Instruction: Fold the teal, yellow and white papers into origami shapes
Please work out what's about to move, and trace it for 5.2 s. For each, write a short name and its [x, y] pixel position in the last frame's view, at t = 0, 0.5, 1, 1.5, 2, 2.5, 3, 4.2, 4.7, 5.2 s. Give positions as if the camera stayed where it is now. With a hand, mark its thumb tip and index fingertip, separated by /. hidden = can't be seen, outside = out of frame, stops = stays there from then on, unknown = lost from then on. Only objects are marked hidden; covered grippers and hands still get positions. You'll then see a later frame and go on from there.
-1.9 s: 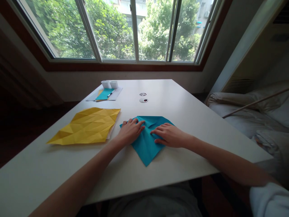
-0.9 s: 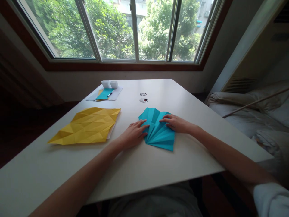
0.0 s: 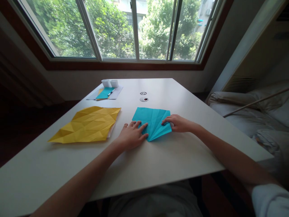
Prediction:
teal origami paper sheet: [152, 122] [151, 122] [151, 122] [151, 121] [151, 121] [150, 121] [150, 120] [151, 120] [158, 123] [161, 130]
left hand: [148, 134]/[148, 124] [150, 135]/[148, 124] [150, 135]/[148, 125] [153, 135]/[148, 125] [153, 139]/[148, 125] [153, 139]/[148, 125] [153, 139]/[148, 125] [151, 139]/[148, 125] [148, 133]/[149, 129] [146, 132]/[149, 128]
right hand: [166, 129]/[162, 125] [159, 126]/[159, 118] [161, 127]/[155, 129] [158, 130]/[154, 129] [158, 131]/[154, 129] [162, 126]/[163, 120] [160, 133]/[153, 128] [160, 137]/[154, 126] [159, 142]/[155, 137] [158, 135]/[153, 134]

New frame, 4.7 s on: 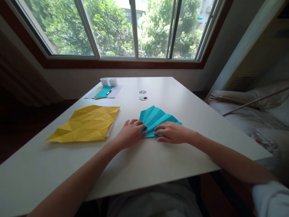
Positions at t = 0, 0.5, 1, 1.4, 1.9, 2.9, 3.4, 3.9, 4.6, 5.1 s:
teal origami paper sheet: [157, 122] [160, 129] [162, 129] [162, 126] [163, 126] [162, 125] [163, 130] [153, 140] [153, 138] [151, 140]
left hand: [146, 132]/[147, 128] [145, 131]/[148, 127] [143, 132]/[145, 131] [145, 135]/[149, 128] [148, 139]/[149, 127] [148, 135]/[148, 126] [147, 135]/[147, 128] [138, 130]/[142, 127] [145, 132]/[146, 124] [145, 132]/[146, 123]
right hand: [158, 142]/[154, 136] [157, 135]/[151, 133] [158, 136]/[152, 131] [160, 132]/[153, 128] [158, 112]/[155, 104] [156, 112]/[152, 110] [159, 118]/[156, 117] [158, 123]/[154, 119] [160, 123]/[155, 120] [158, 132]/[154, 129]

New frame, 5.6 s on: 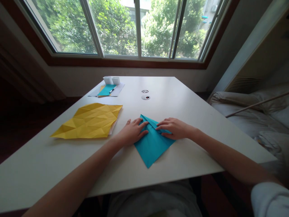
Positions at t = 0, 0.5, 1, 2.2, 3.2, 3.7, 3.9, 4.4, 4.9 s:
teal origami paper sheet: [153, 139] [153, 139] [155, 139] [155, 139] [156, 139] [156, 136] [157, 134] [159, 126] [158, 122]
left hand: [148, 131]/[149, 123] [148, 131]/[151, 123] [148, 132]/[153, 125] [149, 131]/[152, 125] [149, 131]/[152, 125] [149, 129]/[150, 122] [149, 128]/[145, 123] [146, 129]/[143, 130] [152, 136]/[151, 133]
right hand: [162, 135]/[156, 130] [162, 135]/[157, 133] [158, 125]/[158, 117] [145, 118]/[147, 111] [182, 138]/[168, 118] [170, 126]/[163, 118] [160, 134]/[154, 126] [160, 132]/[155, 126] [165, 125]/[159, 120]

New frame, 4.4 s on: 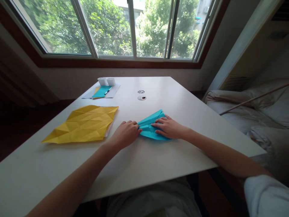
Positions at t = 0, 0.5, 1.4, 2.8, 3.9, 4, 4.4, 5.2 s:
teal origami paper sheet: [155, 126] [154, 122] [151, 123] stops
left hand: [142, 130]/[139, 131] [148, 136]/[147, 133] [147, 135]/[152, 131] [147, 135]/[152, 128] [143, 142]/[155, 147] [143, 142]/[155, 145] [145, 140]/[154, 142] [146, 141]/[155, 144]
right hand: [156, 132]/[151, 126] [161, 125]/[155, 120] [163, 129]/[155, 128] [156, 126]/[154, 116] [155, 127]/[154, 119] [155, 127]/[154, 119] [155, 130]/[152, 122] [153, 126]/[150, 118]

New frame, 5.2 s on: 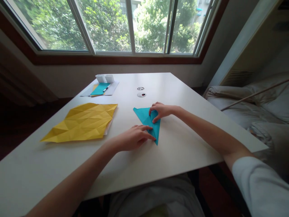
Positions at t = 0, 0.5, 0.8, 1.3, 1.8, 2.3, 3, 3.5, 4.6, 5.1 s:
left hand: [146, 139]/[155, 141] [147, 140]/[155, 141] [147, 141]/[155, 144] [149, 144]/[156, 147] [150, 148]/[156, 145] [151, 145]/[159, 144] [150, 146]/[156, 147] [148, 145]/[156, 143] stops
right hand: [154, 123]/[150, 115] [151, 119]/[151, 116] [151, 119]/[151, 116] [152, 119]/[151, 116] [151, 120]/[151, 116] [152, 120]/[151, 116] [151, 119]/[151, 116] [157, 124]/[151, 123] [156, 129]/[153, 129] [156, 130]/[151, 129]

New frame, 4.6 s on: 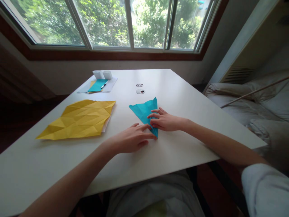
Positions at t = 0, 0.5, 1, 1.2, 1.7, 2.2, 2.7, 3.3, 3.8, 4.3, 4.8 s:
right hand: [154, 126]/[152, 127] [155, 127]/[150, 126] [154, 128]/[150, 125] [154, 127]/[149, 125] [154, 126]/[150, 126] [154, 127]/[150, 126] [154, 126]/[148, 121] [154, 122]/[150, 112] unknown

